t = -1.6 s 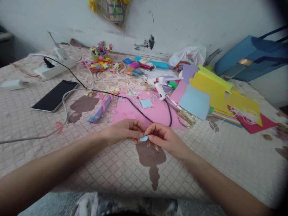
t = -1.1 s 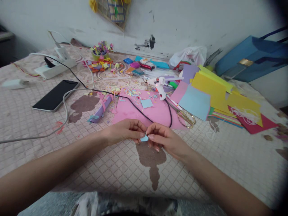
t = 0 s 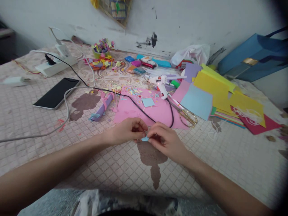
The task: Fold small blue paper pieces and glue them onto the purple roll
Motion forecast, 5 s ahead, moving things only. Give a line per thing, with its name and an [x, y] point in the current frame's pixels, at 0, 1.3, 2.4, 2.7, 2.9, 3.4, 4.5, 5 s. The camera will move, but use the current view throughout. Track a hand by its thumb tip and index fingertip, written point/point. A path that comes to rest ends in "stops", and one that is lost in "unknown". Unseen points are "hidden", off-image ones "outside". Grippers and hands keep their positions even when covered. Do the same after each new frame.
left hand: [146, 136]/[148, 132] [135, 150]/[147, 144] [136, 151]/[146, 147] stops
right hand: [151, 140]/[148, 140] [150, 143]/[146, 146] [149, 141]/[148, 143] [150, 141]/[148, 143] [149, 140]/[148, 142] [150, 140]/[149, 141] [152, 137]/[150, 138] [149, 139]/[148, 138]

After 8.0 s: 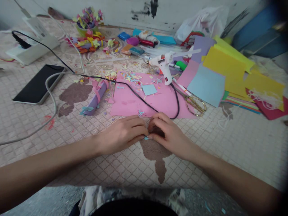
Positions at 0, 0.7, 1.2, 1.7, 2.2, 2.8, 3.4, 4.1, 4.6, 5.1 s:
left hand: [145, 135]/[149, 137] [145, 136]/[148, 138] [145, 135]/[146, 139] [146, 135]/[148, 139] [145, 132]/[146, 136] [145, 131]/[146, 135] [145, 130]/[146, 134] [144, 131]/[144, 134] stops
right hand: [150, 134]/[150, 133] [150, 134]/[150, 133] [153, 133]/[151, 133] [153, 133]/[151, 134] [153, 133]/[151, 135] [153, 133]/[151, 135] [152, 133]/[151, 135] [153, 133]/[152, 135] [153, 133]/[151, 135] [158, 140]/[148, 141]

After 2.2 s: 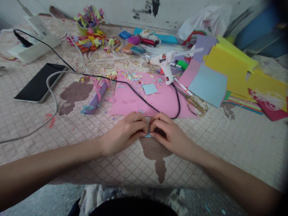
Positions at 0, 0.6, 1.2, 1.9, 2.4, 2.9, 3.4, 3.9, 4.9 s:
left hand: [145, 132]/[147, 136] [146, 130]/[147, 134] [146, 130]/[147, 134] [145, 131]/[145, 134] [144, 130]/[145, 134] [143, 131]/[144, 134] [143, 131]/[144, 133] [143, 131]/[148, 129] [144, 133]/[147, 134]
right hand: [154, 133]/[151, 135] [153, 133]/[151, 135] [153, 132]/[152, 134] [154, 133]/[152, 134] [153, 132]/[152, 134] [158, 139]/[149, 141] [157, 142]/[148, 142] [158, 143]/[148, 143] [153, 134]/[152, 135]

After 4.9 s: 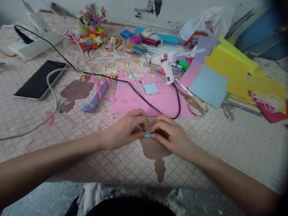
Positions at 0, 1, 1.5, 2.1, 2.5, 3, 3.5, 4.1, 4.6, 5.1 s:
small light blue folded paper piece: [148, 134] [147, 135] [147, 135] [147, 135] [148, 134] [147, 133] [148, 134] [148, 130] [150, 132] [152, 125]
left hand: [144, 132]/[147, 133] [144, 130]/[147, 132] [144, 130]/[146, 132] [144, 130]/[146, 131] [143, 130]/[146, 130] [143, 130]/[145, 130] [147, 129]/[145, 129] [147, 125]/[147, 127] [141, 121]/[147, 120] [154, 123]/[151, 120]
right hand: [153, 134]/[152, 134] [153, 132]/[152, 134] [152, 133]/[151, 134] [153, 133]/[152, 132] [154, 134]/[152, 135] [158, 147]/[150, 147] [158, 148]/[152, 149] [159, 143]/[152, 139] [155, 131]/[151, 126] [154, 125]/[155, 125]

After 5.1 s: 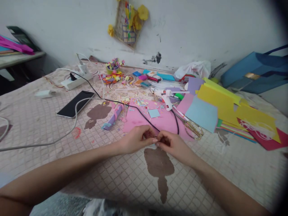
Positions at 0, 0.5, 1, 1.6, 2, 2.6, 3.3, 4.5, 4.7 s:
small light blue folded paper piece: [156, 143] [156, 138] [155, 137] [154, 136] [155, 138] [156, 139] [154, 137] [155, 138] [155, 139]
right hand: [158, 144]/[158, 144] [157, 139]/[159, 141] [157, 138]/[158, 140] [161, 138]/[156, 140] [158, 138]/[157, 139] [158, 136]/[157, 139] [157, 138]/[158, 139] stops

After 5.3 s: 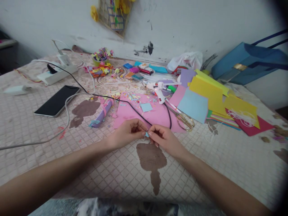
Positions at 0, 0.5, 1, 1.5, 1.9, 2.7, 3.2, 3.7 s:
small light blue folded paper piece: [147, 134] [147, 134] [145, 133] [145, 133] [147, 135] [146, 134] [126, 122] [97, 105]
left hand: [149, 134]/[147, 132] [149, 134]/[146, 131] [146, 134]/[145, 128] [144, 134]/[145, 129] [146, 134]/[145, 129] [147, 134]/[143, 129] [125, 122]/[124, 117] [96, 106]/[95, 102]
right hand: [148, 132]/[149, 137] [148, 133]/[149, 137] [150, 135]/[145, 135] [151, 136]/[144, 136] [149, 132]/[147, 135] [148, 132]/[150, 137] [159, 121]/[159, 124] [155, 98]/[159, 99]

